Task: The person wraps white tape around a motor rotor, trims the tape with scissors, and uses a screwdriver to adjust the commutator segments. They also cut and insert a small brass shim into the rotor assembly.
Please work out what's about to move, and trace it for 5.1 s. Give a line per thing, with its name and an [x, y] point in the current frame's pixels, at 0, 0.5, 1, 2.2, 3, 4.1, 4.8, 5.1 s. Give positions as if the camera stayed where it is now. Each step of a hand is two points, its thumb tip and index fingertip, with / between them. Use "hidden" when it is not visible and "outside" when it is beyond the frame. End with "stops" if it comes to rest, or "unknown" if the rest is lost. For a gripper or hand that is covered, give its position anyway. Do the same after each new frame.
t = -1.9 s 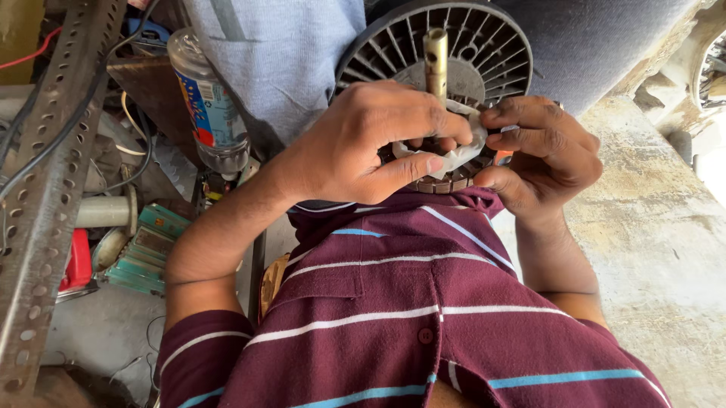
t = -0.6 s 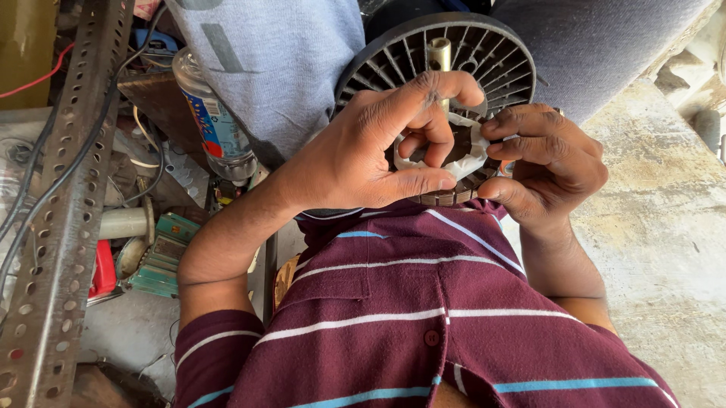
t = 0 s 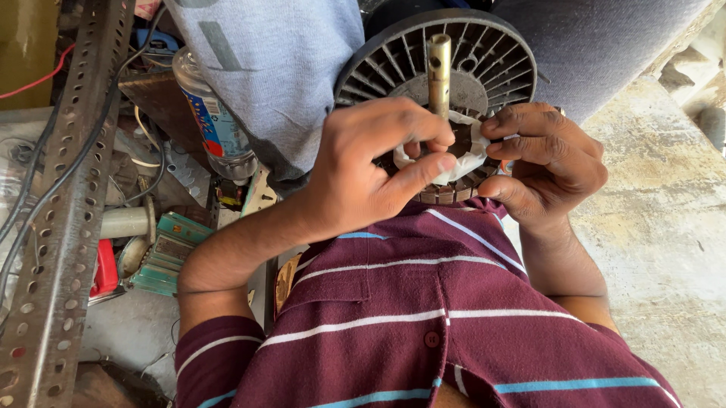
motor rotor with metal shaft and white tape: [445, 154] [440, 154] [440, 156] [438, 167] [437, 173] [436, 164] [442, 166] [447, 171]
left hand: [455, 162]/[445, 142] [439, 216]/[436, 179] [443, 217]/[445, 179] [427, 209]/[414, 185] [428, 186]/[424, 175] [453, 219]/[449, 182] [405, 177]/[385, 95] [432, 142]/[423, 72]
right hand: [481, 195]/[496, 152] [469, 193]/[456, 164] [466, 192]/[458, 161] [455, 210]/[469, 179] [466, 223]/[470, 174] [492, 153]/[470, 151] [490, 199]/[492, 153] [507, 214]/[505, 167]

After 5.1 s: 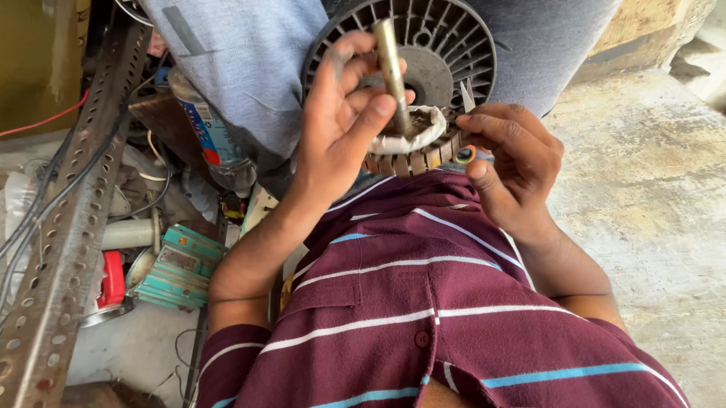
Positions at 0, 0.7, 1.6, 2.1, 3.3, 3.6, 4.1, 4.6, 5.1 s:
motor rotor with metal shaft and white tape: [406, 129] [392, 116] [390, 103] [393, 105] [395, 104] [400, 114] [388, 108] [391, 94] [393, 92]
left hand: [386, 102]/[371, 43] [411, 194]/[397, 149] [391, 96]/[373, 88] [390, 95]/[374, 86] [394, 97]/[387, 80] [394, 92]/[391, 79] [383, 134]/[367, 81] [385, 91]/[381, 71] [389, 83]/[382, 74]
right hand: [465, 160]/[464, 122] [427, 91]/[424, 84] [408, 91]/[415, 81] [415, 96]/[424, 93] [417, 93]/[415, 89] [411, 100]/[412, 86] [424, 84]/[425, 68] [409, 89]/[414, 74] [407, 94]/[411, 76]

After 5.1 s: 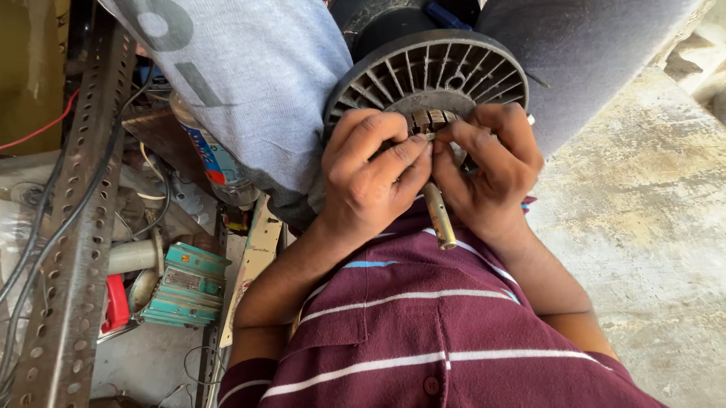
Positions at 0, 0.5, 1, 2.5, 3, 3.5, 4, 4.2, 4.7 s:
motor rotor with metal shaft and white tape: [428, 150] [434, 151] [431, 162] [423, 165] [428, 163] [432, 161] [432, 160] [422, 159] [428, 166]
left hand: [426, 143]/[421, 138] [434, 138]/[419, 142] [428, 150]/[423, 142] [418, 154]/[416, 136] [425, 154]/[423, 142] [431, 148]/[431, 140] [397, 191]/[444, 131] [411, 193]/[423, 125] [436, 245]/[431, 139]
right hand: [439, 145]/[448, 132] [448, 143]/[461, 138] [450, 156]/[464, 152] [438, 148]/[447, 146] [432, 148]/[443, 146] [445, 149]/[458, 151] [476, 166]/[481, 154] [457, 157]/[462, 147] [442, 151]/[453, 148]

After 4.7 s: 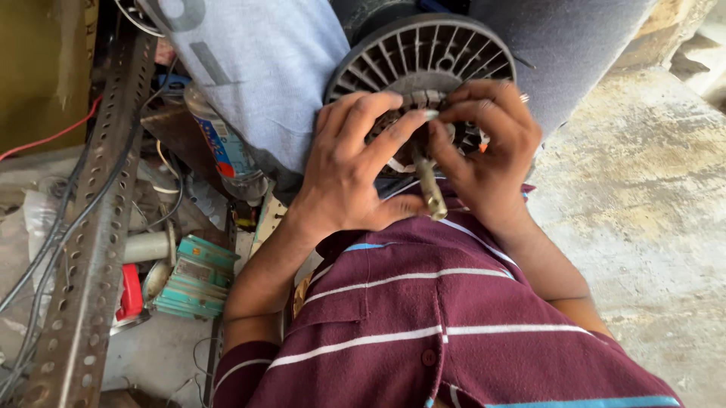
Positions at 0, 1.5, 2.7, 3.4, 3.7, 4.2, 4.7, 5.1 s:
left hand: [432, 212]/[423, 109] [422, 124]/[415, 111] [422, 127]/[425, 112] [429, 127]/[419, 114] [429, 125]/[423, 115] [426, 129]/[411, 117] [403, 138]/[389, 135] [430, 118]/[417, 108]
right hand: [436, 123]/[446, 118] [438, 124]/[452, 119] [436, 126]/[445, 116] [447, 136]/[457, 125] [446, 134]/[457, 125] [459, 137]/[472, 135] [470, 139]/[471, 121] [442, 123]/[452, 117]

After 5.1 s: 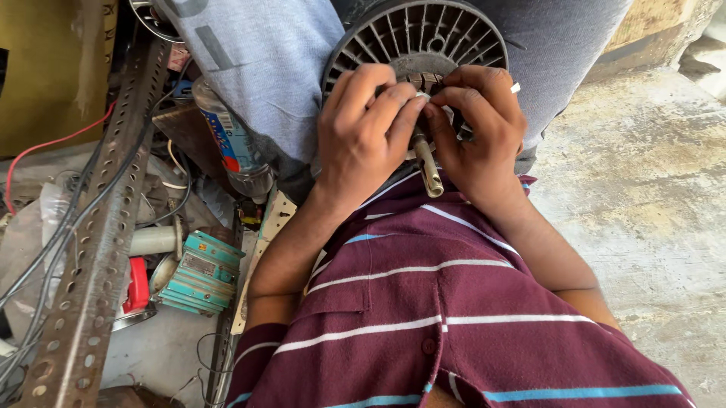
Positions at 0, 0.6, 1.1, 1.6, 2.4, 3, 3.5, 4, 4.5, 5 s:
motor rotor with metal shaft and white tape: [421, 118] [422, 115] [422, 122] [424, 128] [413, 107] [404, 109] [410, 107] [415, 115] [426, 136] [431, 131]
left hand: [420, 100]/[406, 91] [414, 110]/[422, 94] [410, 124]/[422, 99] [417, 154]/[405, 125] [421, 137]/[413, 131] [409, 144]/[403, 132] [421, 148]/[407, 130] [389, 142]/[379, 137] [418, 143]/[407, 105] [441, 201]/[440, 104]
right hand: [433, 106]/[441, 98] [444, 121]/[454, 114] [443, 130]/[454, 125] [480, 119]/[484, 111] [490, 165]/[503, 131] unknown

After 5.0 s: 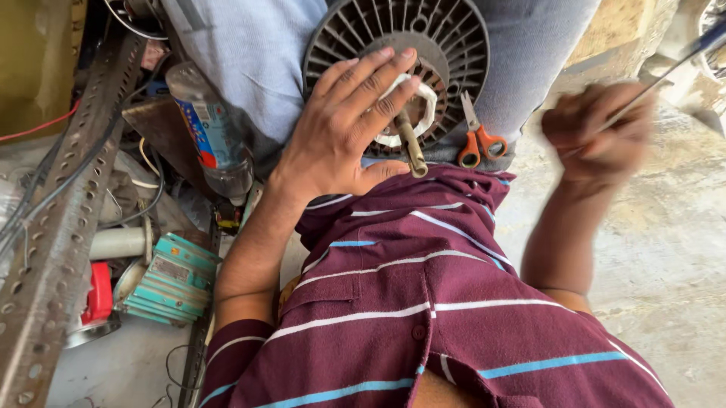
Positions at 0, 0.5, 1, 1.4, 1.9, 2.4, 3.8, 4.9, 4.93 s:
motor rotor with metal shaft and white tape: [404, 111] [408, 114] [416, 100] [415, 98] [414, 96] [412, 104] [419, 194] [428, 181] [428, 181]
blue-handled screwdriver: [664, 75] [483, 182] [474, 164] [467, 160] [466, 157] [523, 159] [550, 251] [475, 274] [474, 273]
left hand: [412, 176]/[412, 79] [401, 173]/[372, 103] [404, 163]/[370, 101] [375, 131]/[368, 84] [403, 141]/[393, 71] [425, 148]/[392, 61] [422, 270]/[406, 151] [450, 250]/[402, 149] [451, 250]/[402, 149]
right hand: [593, 134]/[598, 104] [443, 137]/[447, 132] [445, 118]/[445, 126] [432, 120]/[430, 117] [438, 112]/[436, 116] [490, 121]/[505, 126] [476, 230]/[489, 220] [438, 226]/[466, 230] [443, 226]/[466, 231]

